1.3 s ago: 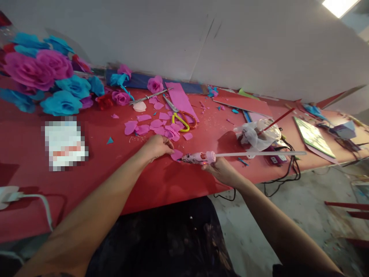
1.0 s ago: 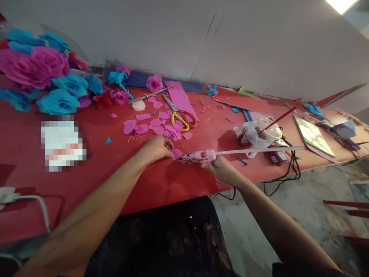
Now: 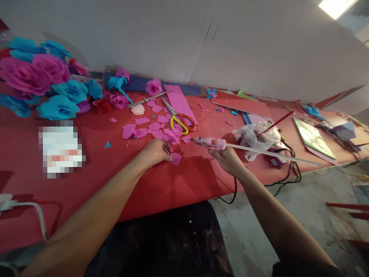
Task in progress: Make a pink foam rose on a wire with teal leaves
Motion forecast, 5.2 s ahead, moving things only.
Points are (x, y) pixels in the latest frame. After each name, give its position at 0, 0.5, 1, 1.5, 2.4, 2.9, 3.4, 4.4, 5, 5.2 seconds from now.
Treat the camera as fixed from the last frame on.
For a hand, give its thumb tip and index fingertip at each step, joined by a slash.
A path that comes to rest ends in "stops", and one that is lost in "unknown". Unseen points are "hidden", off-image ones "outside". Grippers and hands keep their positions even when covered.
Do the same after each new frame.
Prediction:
pink hot glue gun: (212, 143) (209, 135) stops
pink foam rose on a wire: (171, 136) (162, 115) (160, 117) (104, 103) (129, 128) (137, 129) (140, 130) (133, 116) (148, 133) (146, 138)
pink foam petal: (175, 158) (173, 139) (205, 124) (187, 119) (163, 121) (160, 123) (162, 126) hidden hidden hidden
left hand: (171, 159)/(170, 153) (172, 143)/(167, 137) (163, 132)/(164, 135) (141, 125)/(142, 131) unknown
right hand: (207, 149)/(205, 151) (183, 138)/(177, 129) (209, 122)/(204, 124) (205, 119)/(202, 126) (170, 126)/(157, 122) (172, 131)/(145, 137) (165, 146)/(160, 126) (154, 139)/(150, 135) (168, 149)/(158, 148) (164, 155)/(161, 142)

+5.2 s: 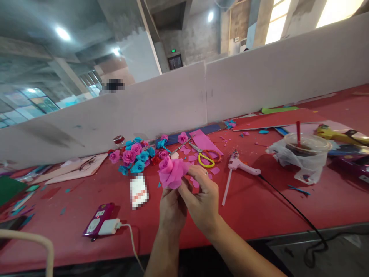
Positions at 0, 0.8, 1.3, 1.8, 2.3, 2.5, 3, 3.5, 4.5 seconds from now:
pink foam rose on a wire: (172, 172) (178, 170) (185, 170) (184, 168) (183, 181) (180, 192) (166, 203) (169, 192) (152, 180)
left hand: (185, 182)/(182, 182) (179, 184)/(179, 192) (187, 182)/(187, 188) (183, 176)/(184, 173) (181, 191)/(182, 185) (183, 206)/(182, 198) (171, 204)/(171, 213) (175, 199)/(170, 198) (165, 182)/(162, 179)
right hand: (181, 179)/(176, 173) (181, 180)/(177, 189) (186, 180)/(188, 184) (187, 181)/(189, 180) (184, 194)/(185, 189) (183, 203)/(183, 200) (178, 198)/(166, 205) (175, 191)/(167, 195) (183, 178)/(178, 178)

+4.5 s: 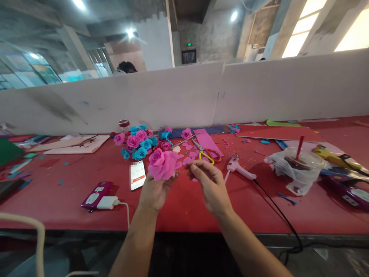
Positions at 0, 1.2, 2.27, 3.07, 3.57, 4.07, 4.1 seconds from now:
pink hot glue gun: (235, 165) (235, 165) (235, 165) (234, 164) (211, 162) (202, 157) (203, 157)
pink foam rose on a wire: (163, 164) hidden (182, 142) (176, 144) (181, 146) stops
right hand: (191, 167)/(187, 167) (202, 205)/(195, 214) (187, 148)/(183, 146) (240, 171)/(238, 164) (206, 168)/(205, 166) (196, 161)/(193, 157) (196, 160)/(193, 157)

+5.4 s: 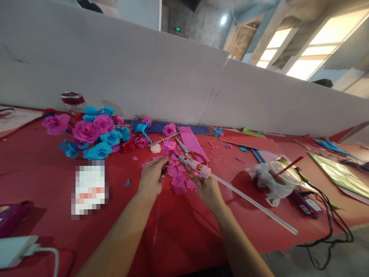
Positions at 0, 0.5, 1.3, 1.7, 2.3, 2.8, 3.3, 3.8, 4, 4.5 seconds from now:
pink hot glue gun: (196, 167) (195, 164) (192, 168) (193, 166) (190, 172) stops
right hand: (188, 172)/(184, 163) (187, 170)/(184, 160) (185, 173)/(182, 167) (187, 172)/(184, 163) (185, 178)/(187, 173) (187, 177)/(188, 176) (185, 176)/(187, 174) (184, 177)/(187, 173) stops

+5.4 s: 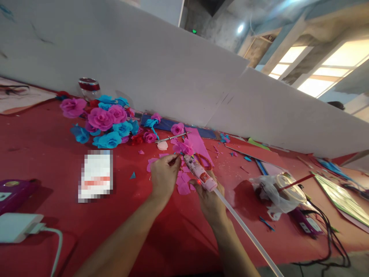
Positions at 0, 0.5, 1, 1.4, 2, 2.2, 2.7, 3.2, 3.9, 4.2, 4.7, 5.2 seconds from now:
pink hot glue gun: (201, 173) (203, 174) (202, 174) (207, 173) (203, 174) (208, 177) (225, 162) (222, 169) stops
pink foam rose on a wire: (184, 147) (184, 148) (184, 148) (184, 147) (185, 148) (183, 147) (176, 139) (162, 130) (181, 138) (184, 143) (184, 145) (190, 144)
left hand: (180, 156)/(184, 161) (180, 156)/(183, 160) (180, 156)/(183, 161) (180, 157)/(183, 163) (180, 156)/(183, 160) (179, 156)/(182, 160) (178, 150)/(174, 148) (170, 144)/(167, 142) (181, 151)/(177, 150) (182, 154)/(177, 153) (185, 156)/(178, 155) unknown
right hand: (193, 178)/(194, 176) (194, 178)/(196, 174) (194, 178)/(195, 177) (196, 176)/(197, 170) (194, 177)/(196, 176) (198, 179)/(200, 176) (227, 170)/(226, 167) (218, 162)/(212, 157) (210, 142)/(193, 149) (214, 143)/(198, 151) (214, 146)/(202, 153) (216, 143)/(204, 150)

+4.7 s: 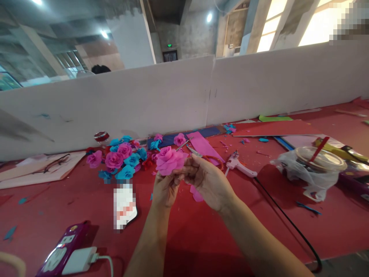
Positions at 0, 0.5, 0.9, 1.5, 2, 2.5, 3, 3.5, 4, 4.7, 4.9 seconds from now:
pink foam rose on a wire: (170, 161) (172, 159) (173, 158) (176, 149) (184, 153) (126, 150) (90, 154) (163, 156) (129, 150) (157, 160) (165, 163)
right hand: (192, 154)/(185, 163) (195, 149)/(187, 159) (199, 151)/(188, 156) (201, 156)/(196, 158) (188, 169)/(187, 159) (192, 166)/(187, 165) (196, 159)/(193, 163) (176, 180)/(178, 187) (176, 185)/(179, 191) (192, 161)/(195, 167) (195, 160)/(192, 160)

